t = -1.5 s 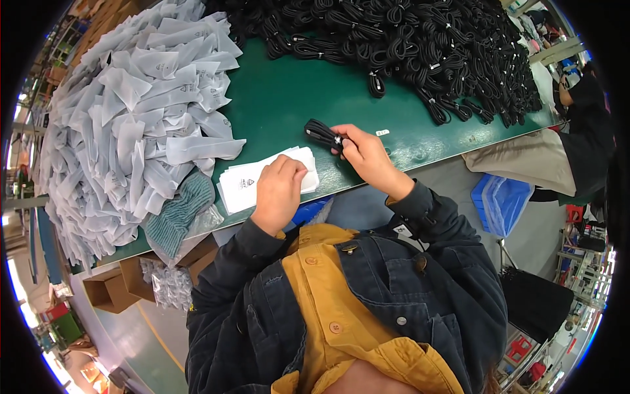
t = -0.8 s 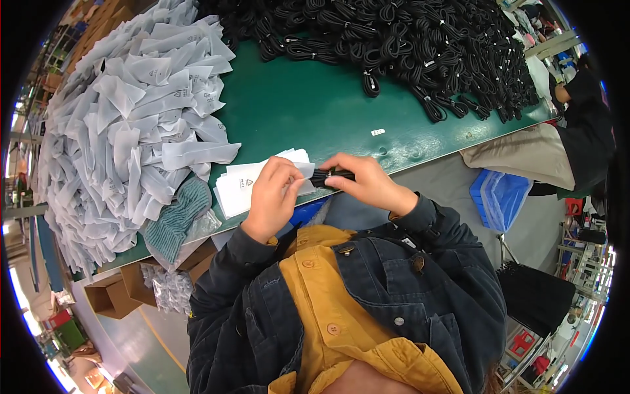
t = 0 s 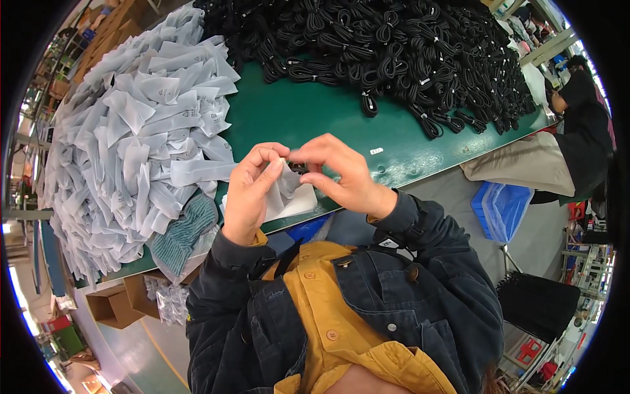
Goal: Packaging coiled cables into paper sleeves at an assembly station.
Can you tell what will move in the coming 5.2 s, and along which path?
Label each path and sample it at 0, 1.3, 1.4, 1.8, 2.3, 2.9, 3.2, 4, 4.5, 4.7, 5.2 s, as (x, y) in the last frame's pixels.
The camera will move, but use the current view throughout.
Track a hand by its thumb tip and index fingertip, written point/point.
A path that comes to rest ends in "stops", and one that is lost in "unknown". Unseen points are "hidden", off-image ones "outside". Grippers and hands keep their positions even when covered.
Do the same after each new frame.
white paper sleeve: (282, 187) (146, 85) (146, 85) (146, 85) (146, 85) (146, 85) (146, 85) hidden hidden hidden hidden
coiled black cable: hidden (394, 73) (397, 84) (330, 166) (329, 186) (326, 199) (328, 194) hidden hidden hidden hidden
white paper sleeve: hidden (283, 192) (259, 201) (259, 201) (261, 200) (268, 200) (298, 202) (164, 118) stops
coiled black cable: hidden hidden (358, 95) (358, 95) (358, 95) (358, 95) (358, 95) (344, 108) (348, 169) (334, 174) (329, 184)
white paper sleeve: hidden hidden hidden hidden hidden hidden hidden (284, 194) (260, 201) stops
left hand: (278, 162)/(282, 163) (278, 184)/(276, 170) (303, 197)/(301, 187) (300, 193)/(297, 192) (297, 194)/(295, 193) (305, 204)/(304, 201) (299, 195)/(297, 193) (290, 190)/(290, 180) (299, 193)/(294, 191) stops
right hand: (304, 182)/(297, 165) (387, 74)/(391, 67) (386, 79)/(390, 73) (343, 174)/(339, 155) (345, 196)/(336, 178) (337, 202)/(324, 189) (325, 196)/(320, 182) (358, 114)/(357, 105) (347, 175)/(348, 161) (344, 164)/(340, 151) (344, 192)/(337, 174)

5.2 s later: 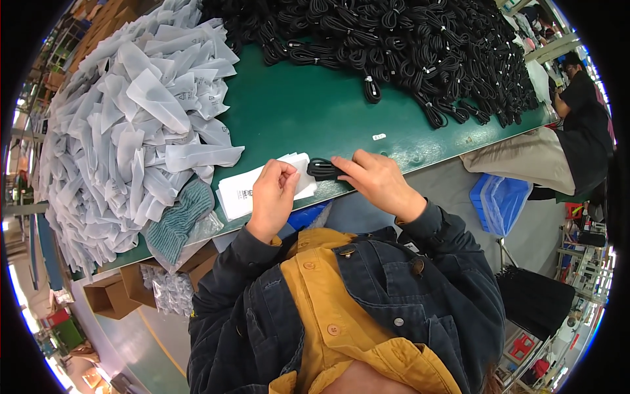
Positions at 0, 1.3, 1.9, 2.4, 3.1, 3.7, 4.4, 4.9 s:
coiled black cable: (330, 169) (300, 141) (282, 129) hidden hidden hidden hidden hidden
white paper sleeve: (258, 186) (288, 170) (311, 171) (291, 175) (121, 55) hidden hidden hidden
bunch of coiled black cables: hidden hidden hidden hidden hidden (252, 36) (313, 76) (358, 100)
left hand: (296, 176)/(292, 174) (284, 132)/(284, 134) (283, 129)/(287, 126) (270, 128)/(273, 131) (132, 82)/(124, 73) (183, 112)/(165, 82) (177, 107)/(160, 80) (182, 157)/(164, 131)
right hand: (344, 179)/(338, 160) (307, 160)/(307, 152) (312, 126)/(314, 119) (308, 142)/(310, 141) (311, 43)/(313, 32) (238, 55)/(232, 28) (295, 78)/(288, 62) (334, 88)/(322, 76)

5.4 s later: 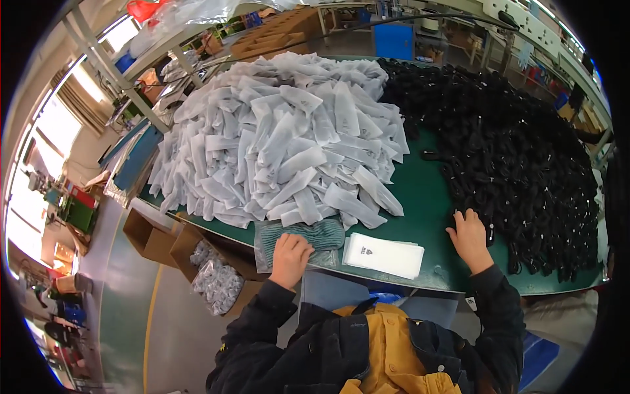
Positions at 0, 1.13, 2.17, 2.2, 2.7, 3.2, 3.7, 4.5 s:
bunch of coiled black cables: (471, 209) (478, 224) hidden hidden hidden hidden hidden hidden
coiled black cable: hidden (439, 230) (424, 265) (420, 262) (420, 232) hidden hidden hidden
white paper sleeve: (384, 256) (373, 248) (399, 257) (400, 259) (412, 238) (349, 106) stops
coiled black cable: hidden (477, 228) (477, 228) (477, 228) (477, 228) (474, 228) (447, 244) (432, 255)
white paper sleeve: hidden hidden hidden hidden hidden (388, 249) (375, 248) (376, 247)
left hand: (309, 252)/(307, 243) (403, 260)/(402, 255) (407, 263)/(409, 258) (406, 259)/(407, 254) (407, 217)/(406, 215) (370, 191)/(371, 177) (403, 258)/(402, 254) (396, 256)/(396, 254)
right hand: (448, 230)/(454, 215) (441, 241)/(446, 227) (423, 269)/(423, 255) (423, 269)/(422, 255) (429, 247)/(441, 233) (464, 238)/(472, 228) (449, 256)/(452, 243) (436, 270)/(434, 253)

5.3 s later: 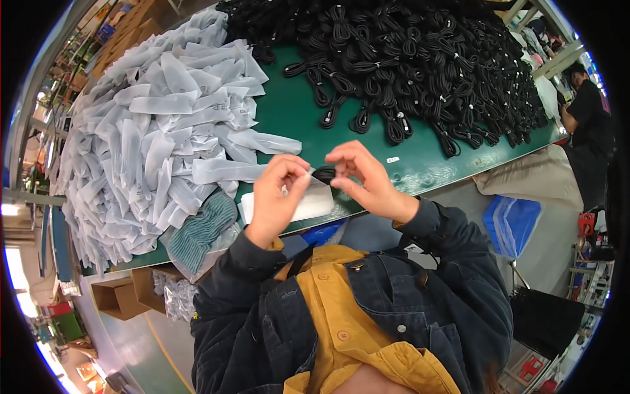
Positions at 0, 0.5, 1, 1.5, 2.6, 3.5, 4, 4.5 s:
white paper sleeve: (303, 184) (278, 158) (198, 79) stops
coiled black cable: (332, 111) (332, 111) (328, 115) (340, 161) (344, 189) (331, 164) hidden hidden
white paper sleeve: hidden (292, 202) (292, 202) (280, 202) (280, 203) (311, 183) (187, 105) (216, 135)
coiled black cable: (362, 116) (362, 116) (362, 116) (362, 116) (362, 116) (362, 116) (379, 118) (345, 163)
white paper sleeve: hidden hidden hidden hidden hidden hidden (292, 201) (279, 204)
left hand: (306, 178)/(301, 175) (277, 131)/(277, 134) (269, 166)/(266, 152) (317, 199)/(313, 194) (312, 201)/(309, 199) (305, 171)/(302, 170) (193, 121)/(185, 109) (321, 200)/(318, 195)
right hand: (335, 183)/(327, 167) (298, 161)/(286, 155) (342, 115)/(332, 106) (342, 171)/(332, 156) (359, 197)/(344, 183) (335, 178)/(333, 166) (368, 126)/(372, 114) (360, 172)/(354, 156)

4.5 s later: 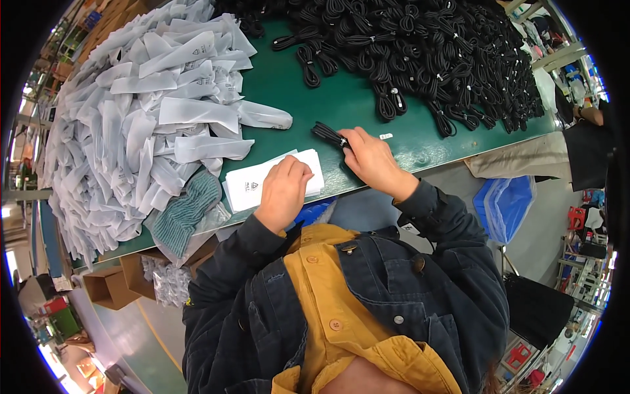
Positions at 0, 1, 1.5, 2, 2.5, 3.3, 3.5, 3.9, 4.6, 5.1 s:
coiled black cable: (334, 137) (340, 176) hidden hidden hidden hidden hidden hidden hidden hidden
white paper sleeve: (264, 181) (306, 179) (274, 132) (164, 66) (164, 66) (164, 66) (164, 66) (164, 66) (164, 66) hidden
coiled black cable: (308, 66) (308, 66) (308, 66) (315, 68) (325, 120) (333, 151) (332, 155) (328, 178) hidden hidden
white paper sleeve: hidden hidden (276, 179) (276, 179) (264, 182) (263, 182) (262, 181) (272, 178) (224, 97) (162, 69)
coiled black cable: hidden hidden hidden hidden (295, 38) (295, 38) (295, 38) (295, 38) (295, 38) (293, 64)
white paper sleeve: hidden hidden hidden hidden hidden hidden hidden hidden (275, 179) (262, 182)
left hand: (308, 176)/(305, 171) (305, 167)/(304, 165) (266, 113)/(265, 115) (223, 115)/(216, 102) (313, 180)/(310, 171) (300, 172)/(298, 170) (300, 174)/(298, 171) (302, 176)/(300, 171) (178, 86)/(184, 81) (305, 177)/(304, 167)
right hand: (349, 147)/(343, 131) (340, 176)/(328, 162) (301, 124)/(295, 109) (314, 88)/(314, 75) (337, 130)/(340, 117) (352, 162)/(342, 143) (352, 165)/(342, 147) (352, 181)/(336, 170) (315, 107)/(305, 81) (302, 66)/(294, 53)

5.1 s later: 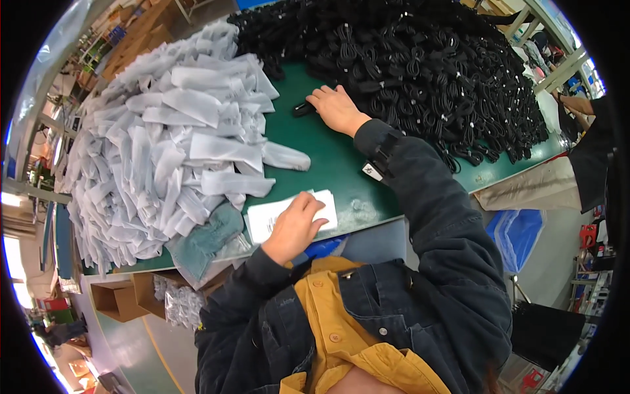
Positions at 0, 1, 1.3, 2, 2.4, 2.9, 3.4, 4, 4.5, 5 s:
coiled black cable: (311, 106) (345, 201) (346, 215) hidden hidden hidden hidden hidden hidden hidden
white paper sleeve: (281, 217) (292, 213) (316, 215) (201, 128) (170, 125) (170, 125) (170, 125) (170, 125) hidden hidden
coiled black cable: hidden (363, 139) (363, 139) (363, 139) (353, 151) (350, 193) (351, 217) hidden hidden hidden
white paper sleeve: hidden hidden hidden (293, 216) (283, 217) (285, 215) (308, 214) (254, 157) (189, 128) (189, 128)
coiled black cable: hidden hidden hidden hidden (396, 147) (396, 147) (396, 147) (396, 147) (382, 147) (365, 178)
white paper sleeve: hidden hidden hidden hidden hidden hidden hidden (302, 214) (302, 214) (287, 217)
left hand: (320, 214)/(320, 205) (316, 208)/(313, 205) (321, 214)/(319, 210) (164, 128)/(167, 122) (318, 211)/(318, 202) (321, 209)/(317, 208) (323, 210)/(322, 208) (212, 145)/(219, 144) (300, 202)/(301, 189) (318, 208)/(316, 207)
right hand: (320, 108)/(313, 96) (362, 207)/(349, 194) (354, 216)/(342, 204) (357, 162)/(351, 145) (367, 161)/(357, 144) (359, 199)/(352, 182) (353, 212)/(345, 197) (354, 178)/(351, 160) (389, 163)/(389, 150) (371, 185)/(373, 174)

